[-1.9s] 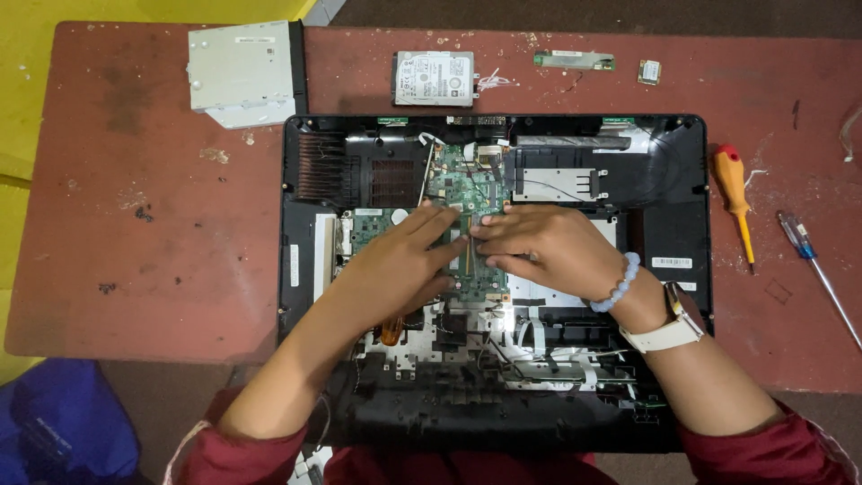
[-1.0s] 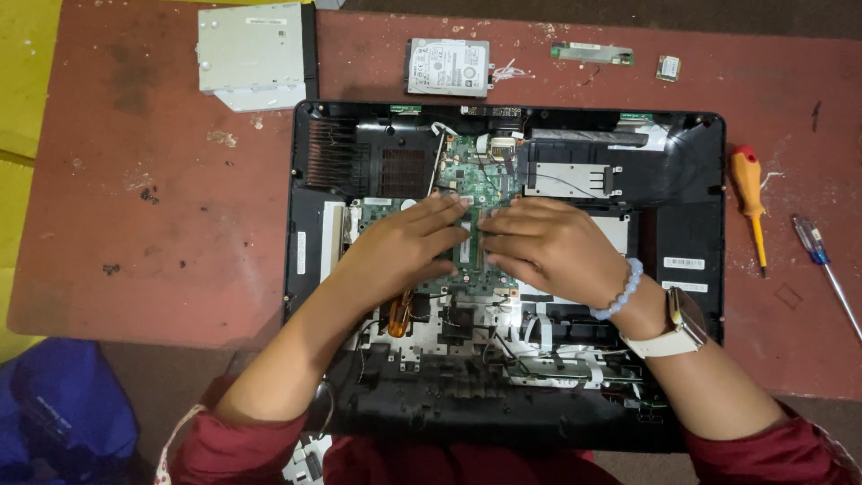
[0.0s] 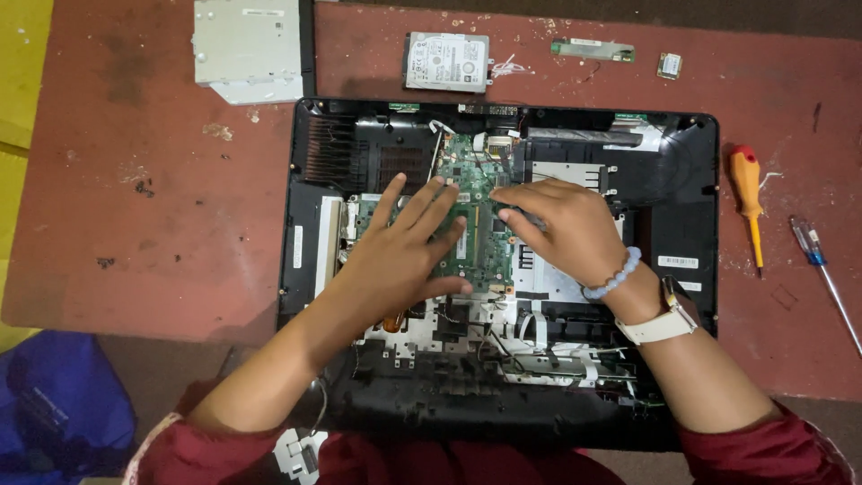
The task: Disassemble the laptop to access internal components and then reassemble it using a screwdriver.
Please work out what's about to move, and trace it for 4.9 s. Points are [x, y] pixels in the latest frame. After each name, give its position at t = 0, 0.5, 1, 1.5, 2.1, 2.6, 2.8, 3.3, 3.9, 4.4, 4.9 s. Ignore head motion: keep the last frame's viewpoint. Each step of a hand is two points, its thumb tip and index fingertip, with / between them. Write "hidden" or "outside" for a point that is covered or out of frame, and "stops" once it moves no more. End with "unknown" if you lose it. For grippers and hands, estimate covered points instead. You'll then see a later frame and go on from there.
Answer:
long screwdriver with translucent amber handle: [393, 321] [393, 321] [393, 321] [393, 321] [393, 321] [393, 321] [393, 321] [393, 321] [393, 321] [393, 321] [349, 254]
left hand: [473, 286]/[459, 227] [452, 234]/[429, 196] [456, 230]/[448, 222] [458, 225]/[454, 220] [459, 227]/[430, 224] [463, 230]/[418, 194] [460, 232]/[417, 187] [427, 244]/[437, 223] [434, 254]/[449, 221] [436, 247]/[447, 222] [410, 310]/[404, 299]
right hand: [504, 212]/[494, 197] [505, 209]/[495, 197] [488, 227]/[484, 220] [493, 223]/[488, 223] [488, 221]/[484, 219] [488, 221]/[481, 216] [487, 222]/[483, 221] [476, 221]/[458, 195] [479, 207]/[459, 179] [480, 215]/[467, 182] [522, 199]/[510, 155]

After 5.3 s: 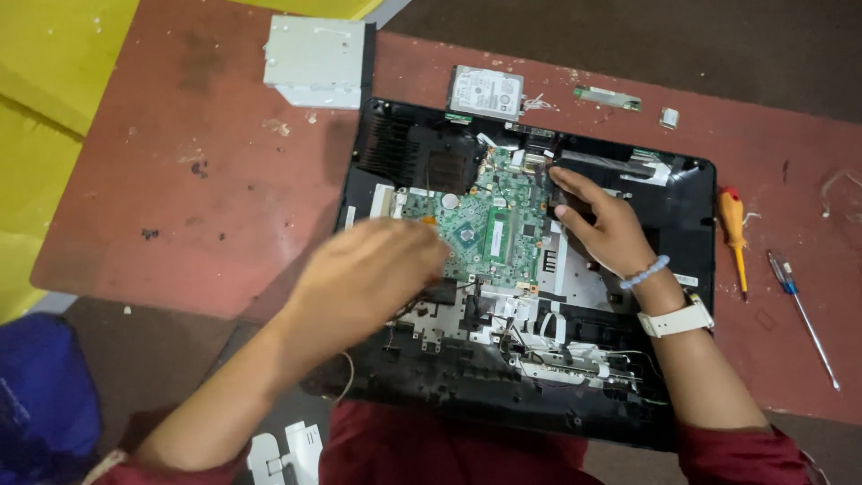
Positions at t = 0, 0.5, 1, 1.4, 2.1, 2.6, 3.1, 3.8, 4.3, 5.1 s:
long screwdriver with translucent amber handle: [428, 221] [440, 158] [467, 131] [463, 134] [443, 146] [445, 149] [456, 97] [512, 141] [525, 135] [532, 142]
small wireless card with white label: [669, 117] [669, 117] [669, 117] [669, 117] [652, 104] [571, 138] [530, 160] [533, 160] [526, 182] [521, 186]
left hand: [437, 271]/[448, 252] [425, 145]/[416, 112] [461, 123]/[448, 94] [457, 113]/[442, 91] [371, 94]/[384, 100] [381, 102]/[395, 105] [488, 126]/[472, 138] [485, 172]/[473, 161] [516, 176]/[510, 168] [514, 183]/[511, 172]
right hand: [558, 209]/[555, 167] [558, 209]/[553, 168] [558, 209]/[553, 169] [559, 209]/[554, 169] [659, 107]/[669, 87] [557, 153]/[564, 128] [534, 175]/[535, 153] [540, 170]/[545, 147] [526, 181]/[532, 159] [564, 181]/[573, 181]

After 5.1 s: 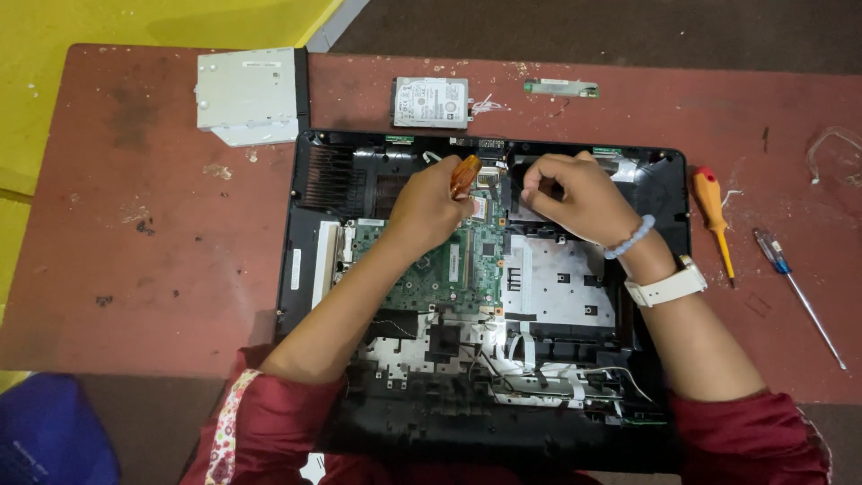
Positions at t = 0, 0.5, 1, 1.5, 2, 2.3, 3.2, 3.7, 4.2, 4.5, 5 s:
long screwdriver with translucent amber handle: [465, 176] [473, 182] [421, 161] outside [11, 373] [2, 377] [337, 183] [344, 185] stops
small wireless card with white label: [478, 207] [478, 208] [439, 243] [444, 243] [443, 237] [442, 238] [475, 223] [466, 210] stops
tiny black screw: hidden hidden hidden [71, 353] [119, 309] [116, 306] [460, 220] stops
left hand: [469, 206]/[465, 194] [475, 208]/[469, 182] [444, 172]/[430, 179] outside outside outside [253, 149]/[283, 154] [267, 149]/[291, 155] [276, 149]/[294, 157] stops
right hand: [522, 197]/[530, 197] [521, 198]/[528, 196] [477, 211]/[516, 196] [480, 214]/[518, 194] [482, 213]/[517, 192] [482, 215]/[519, 194] [482, 225]/[513, 195] stops

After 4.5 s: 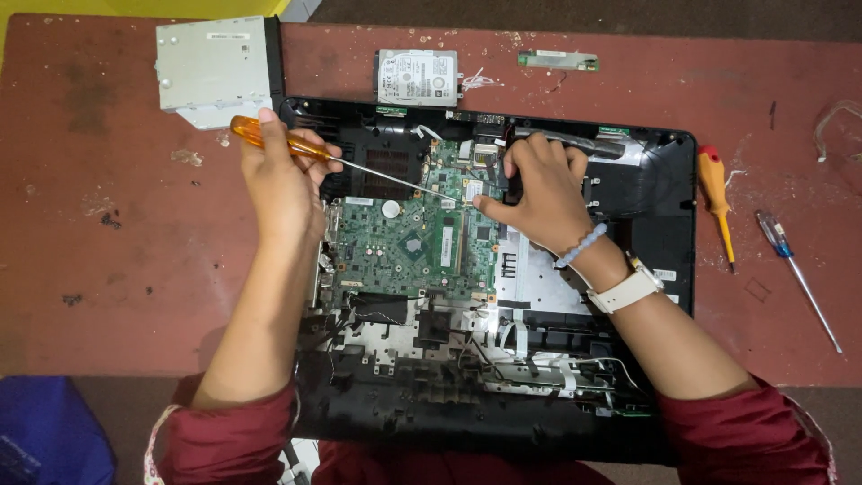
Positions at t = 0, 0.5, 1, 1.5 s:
long screwdriver with translucent amber handle: [339, 160] [340, 160] [337, 157] [324, 149]
left hand: [260, 115]/[282, 125] [260, 114]/[282, 123] [256, 111]/[279, 120] [229, 110]/[260, 114]

